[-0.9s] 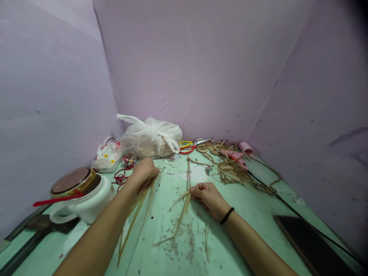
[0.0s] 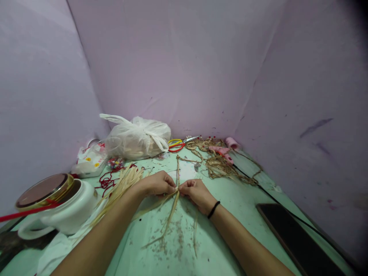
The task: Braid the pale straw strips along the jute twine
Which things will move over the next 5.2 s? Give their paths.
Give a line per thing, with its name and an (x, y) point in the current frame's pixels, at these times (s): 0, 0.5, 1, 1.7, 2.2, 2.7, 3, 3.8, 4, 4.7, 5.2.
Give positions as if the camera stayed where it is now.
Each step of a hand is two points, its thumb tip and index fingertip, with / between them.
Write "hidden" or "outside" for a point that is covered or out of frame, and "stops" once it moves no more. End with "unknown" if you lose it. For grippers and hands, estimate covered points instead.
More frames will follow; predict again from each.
pale straw strip: (153, 207) (157, 206) (167, 225) (177, 228) (178, 226) (210, 229) (211, 229) hidden hidden hidden hidden
left hand: (174, 192)/(173, 196) (176, 191)/(174, 194) (183, 189)/(179, 193) (187, 188)/(180, 193) (187, 189)/(177, 193) (184, 190)/(176, 191) (180, 189)/(177, 190) (178, 191)/(175, 189) (176, 191)/(174, 190) (175, 189)/(173, 191) (171, 194)/(169, 201)
right hand: (180, 190)/(181, 193) (181, 192)/(180, 193) (178, 188)/(181, 191) (181, 187)/(182, 189) (182, 189)/(183, 190) (182, 190)/(184, 193) (182, 187)/(183, 191) (182, 198)/(179, 203) (180, 193)/(182, 198) (177, 188)/(178, 190) (176, 190)/(176, 194)

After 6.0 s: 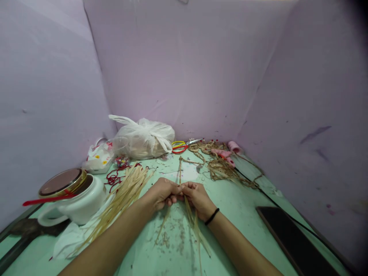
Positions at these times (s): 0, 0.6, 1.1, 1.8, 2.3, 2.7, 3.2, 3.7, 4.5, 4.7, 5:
pale straw strip: hidden hidden hidden hidden hidden hidden hidden (125, 202) (156, 210) stops
left hand: (181, 189)/(181, 194) (183, 189)/(180, 192) (181, 192)/(180, 193) (183, 189)/(178, 191) (181, 194)/(176, 197) (177, 197)/(178, 202) (170, 191)/(169, 194) (146, 173)/(147, 174) (174, 196)/(173, 196) (174, 193)/(173, 194) (177, 193)/(177, 195)
right hand: (179, 188)/(181, 192) (182, 190)/(184, 193) (186, 197)/(185, 204) (187, 186)/(188, 187) (181, 192)/(185, 195) stops

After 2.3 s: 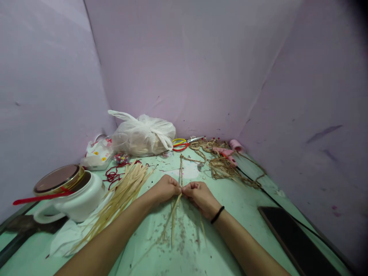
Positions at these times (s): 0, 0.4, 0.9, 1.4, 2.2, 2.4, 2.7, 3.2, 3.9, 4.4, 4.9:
pale straw strip: hidden hidden hidden (124, 199) (156, 209) (156, 208) (158, 209) (159, 208) (199, 232) (204, 232) (214, 230)
left hand: (182, 192)/(177, 195) (178, 195)/(179, 200) (170, 189)/(169, 193) (146, 170)/(147, 171) (175, 194)/(173, 195) (175, 192)/(174, 192) (178, 192)/(178, 194) (178, 194)/(177, 199) (185, 193)/(178, 193) (184, 193)/(179, 194) (183, 192)/(178, 193)

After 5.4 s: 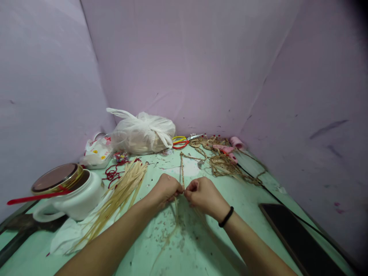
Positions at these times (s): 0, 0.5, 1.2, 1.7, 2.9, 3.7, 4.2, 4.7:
pale straw strip: (209, 232) (203, 237) (210, 245) hidden hidden hidden hidden hidden
left hand: (182, 191)/(178, 190) (181, 190)/(174, 190) (176, 191)/(176, 194) (182, 202)/(182, 203) (178, 194)/(175, 194) (177, 195)/(176, 197) unknown
right hand: (188, 195)/(187, 199) (183, 191)/(186, 195) (181, 192)/(182, 194) (180, 193)/(183, 194) (182, 202)/(180, 207) (178, 193)/(182, 198) (182, 197)/(183, 196) (176, 195)/(181, 195)

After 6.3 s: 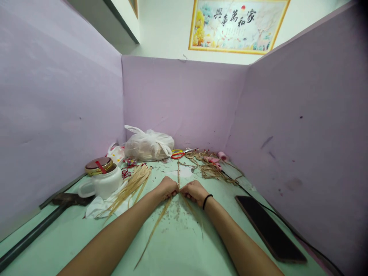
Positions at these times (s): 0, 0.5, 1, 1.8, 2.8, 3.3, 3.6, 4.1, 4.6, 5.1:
right hand: (182, 192)/(184, 194) (185, 191)/(185, 193) (181, 195)/(180, 197) (179, 188)/(181, 190) (179, 187)/(181, 190) (182, 192)/(182, 192) (184, 192)/(184, 195) (183, 185)/(182, 186) (178, 190)/(179, 191) (178, 190)/(181, 192)

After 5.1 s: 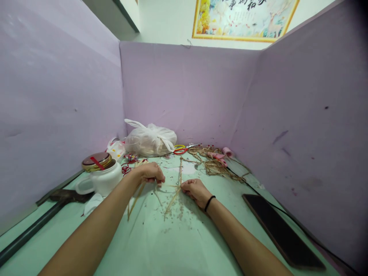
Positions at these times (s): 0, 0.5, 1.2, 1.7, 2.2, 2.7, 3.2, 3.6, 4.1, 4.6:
pale straw strip: hidden hidden (152, 193) (152, 192) (154, 192) (164, 192) (167, 191) (168, 194) (169, 195) (174, 213)

